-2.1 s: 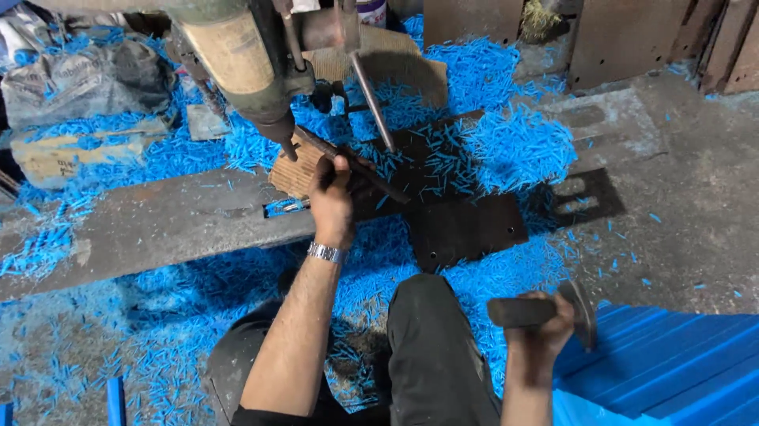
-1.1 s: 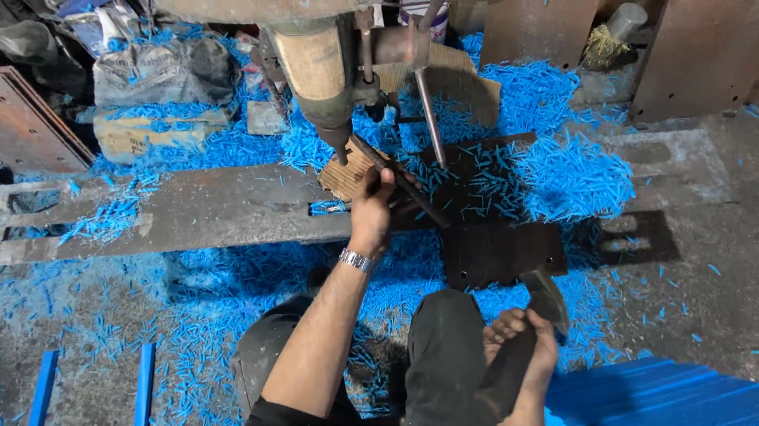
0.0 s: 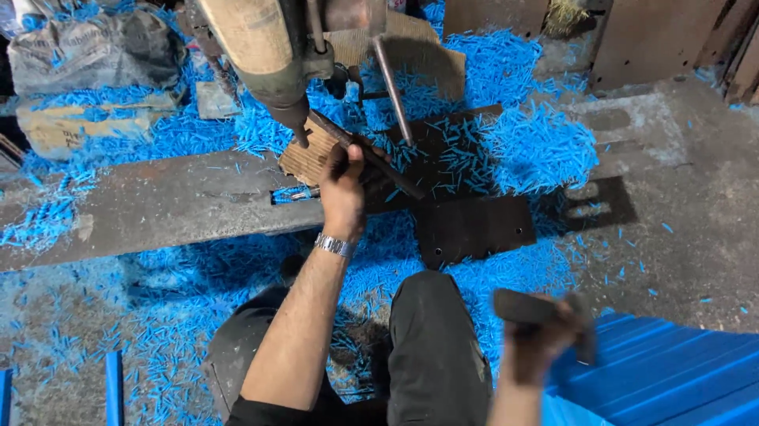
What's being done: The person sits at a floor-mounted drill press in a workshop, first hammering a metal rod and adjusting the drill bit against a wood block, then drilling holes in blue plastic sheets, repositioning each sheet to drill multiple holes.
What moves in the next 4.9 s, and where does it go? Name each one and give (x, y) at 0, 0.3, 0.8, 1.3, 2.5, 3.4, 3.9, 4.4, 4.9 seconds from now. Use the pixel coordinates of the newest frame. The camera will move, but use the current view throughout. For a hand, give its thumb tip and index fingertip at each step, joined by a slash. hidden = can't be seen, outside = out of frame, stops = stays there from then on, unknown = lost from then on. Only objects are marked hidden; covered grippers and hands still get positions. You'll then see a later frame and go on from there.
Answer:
hammer: (548, 314) (469, 302) (463, 309) (387, 280) hidden hidden hidden hidden hidden
dark metal rod: (366, 155) (357, 162) (387, 285) hidden hidden hidden hidden hidden hidden
small corrugated cardboard piece: (308, 155) (308, 155) (308, 155) (308, 155) (308, 155) (308, 155) (420, 83) (505, 79) (584, 76)
loose steel drill bit: (299, 194) (299, 194) (299, 194) (299, 194) (336, 210) (359, 194) (406, 204) (485, 220) (535, 13)
left hand: (353, 146)/(363, 147) (347, 149)/(351, 146) (390, 287)/(390, 301) (353, 244)/(351, 237) (340, 208)/(321, 189) (342, 209)/(329, 188) (332, 276)/(332, 271) (387, 241)/(383, 224) outside
right hand: (568, 308)/(556, 309) (474, 281)/(458, 291) (456, 316)/(449, 319) (381, 263)/(381, 274) (403, 366)/(400, 355) (400, 188)/(410, 166) (427, 107)/(428, 118) (481, 224)/(444, 247) (514, 99)/(486, 116)

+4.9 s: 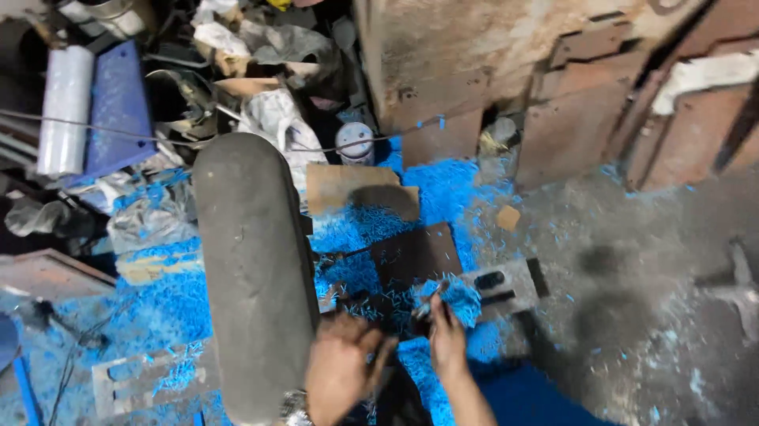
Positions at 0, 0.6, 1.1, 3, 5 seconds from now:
loose steel drill bit: (432, 301) (408, 135) outside hidden hidden
left hand: (389, 347)/(375, 342) (268, 204)/(235, 171) (266, 207)/(231, 175) (206, 214)/(195, 196) outside
right hand: (439, 300)/(426, 299) (402, 143)/(407, 145) outside (434, 383)/(437, 379) (448, 392)/(450, 380)

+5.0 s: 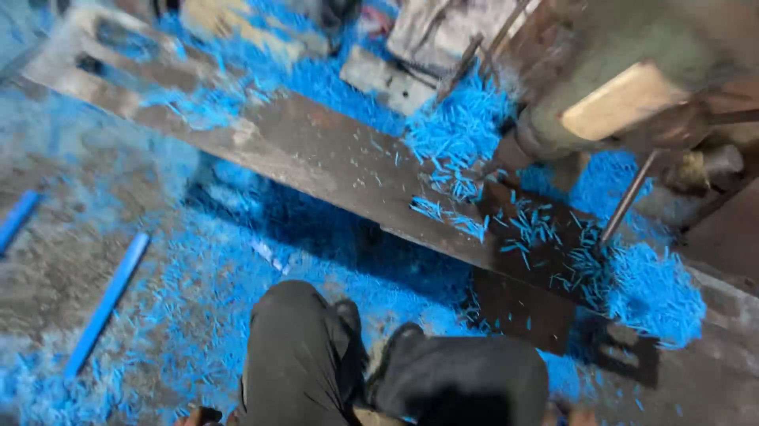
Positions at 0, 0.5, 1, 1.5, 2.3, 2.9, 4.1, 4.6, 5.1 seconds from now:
left hand: (239, 410)/(225, 405) (343, 318)/(335, 307) (459, 211)/(434, 176) (540, 208)/(509, 184) (515, 163)/(482, 124) (563, 202)/(529, 177) (397, 261)/(385, 233) (442, 210)/(454, 166) (317, 158)/(303, 139)
right hand: (540, 411)/(551, 397) (413, 246)/(428, 202) (587, 265)/(622, 253) (616, 276)/(638, 273) (578, 254)/(591, 254) (586, 258)/(599, 255) (495, 231)/(506, 196) (585, 268)/(611, 246) (547, 299)/(562, 282)

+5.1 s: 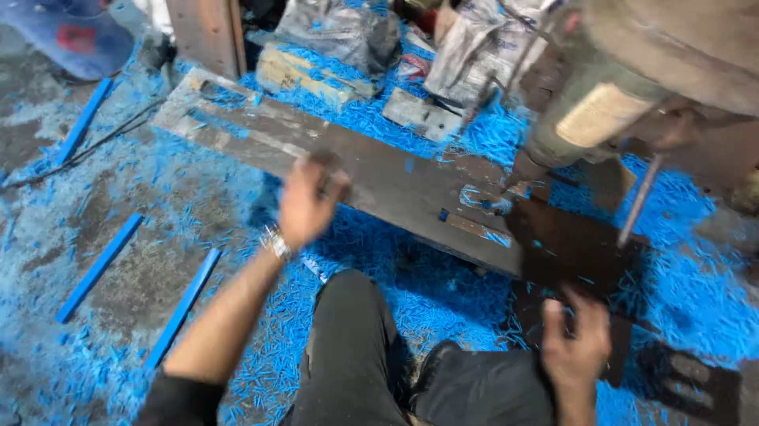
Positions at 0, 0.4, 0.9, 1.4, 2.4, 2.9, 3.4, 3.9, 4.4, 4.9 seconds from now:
blue plastic sheet with corner holes: hidden hidden hidden hidden hidden outside (489, 411) (380, 309) (366, 290) (414, 282)
left hand: (343, 182)/(332, 167) (429, 304)/(463, 298) outside outside outside outside/(594, 407) (332, 310)/(328, 302) (246, 288)/(248, 305) (245, 290)/(246, 298) (283, 279)/(268, 291)
right hand: (551, 302)/(566, 287) (429, 331)/(433, 285) outside unknown

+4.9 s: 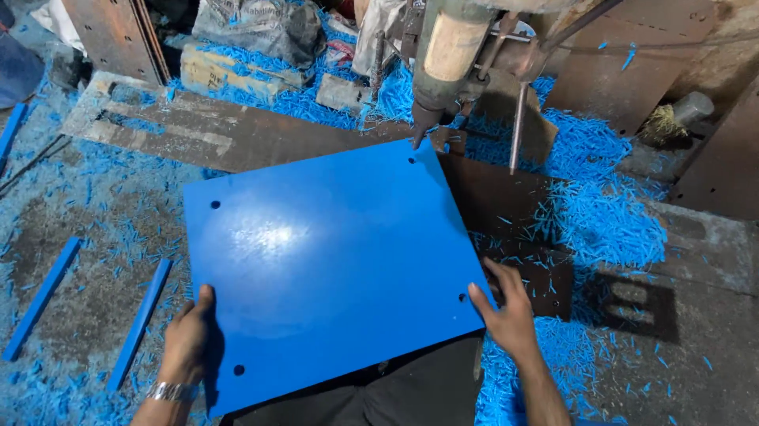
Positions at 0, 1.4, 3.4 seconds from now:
blue plastic sheet with corner holes: (332, 272) (349, 279) (348, 271)
drill press feed handle: (524, 89) (524, 89) (553, 61)
right hand: (470, 288)/(484, 262) (466, 333)/(504, 298) outside/(735, 47)

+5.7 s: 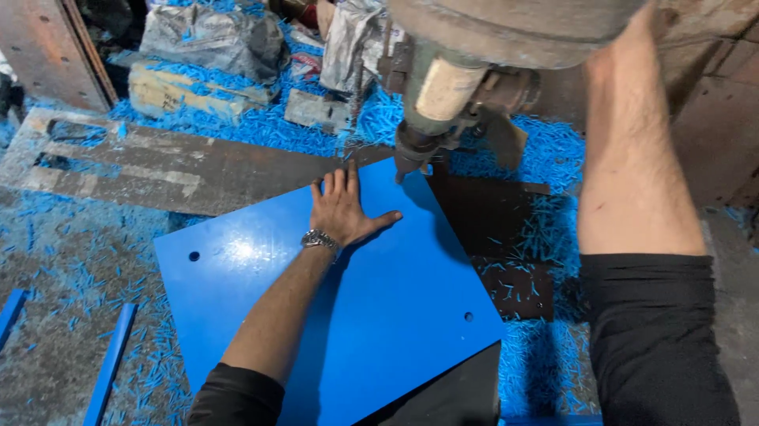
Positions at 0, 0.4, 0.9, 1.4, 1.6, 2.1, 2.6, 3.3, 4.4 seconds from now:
drill press feed handle: (528, 85) (516, 87) (522, 79) (528, 71) (530, 68) (533, 69) (535, 67) stops
right hand: (624, 17)/(604, 9) (684, 100)/(665, 92) unknown

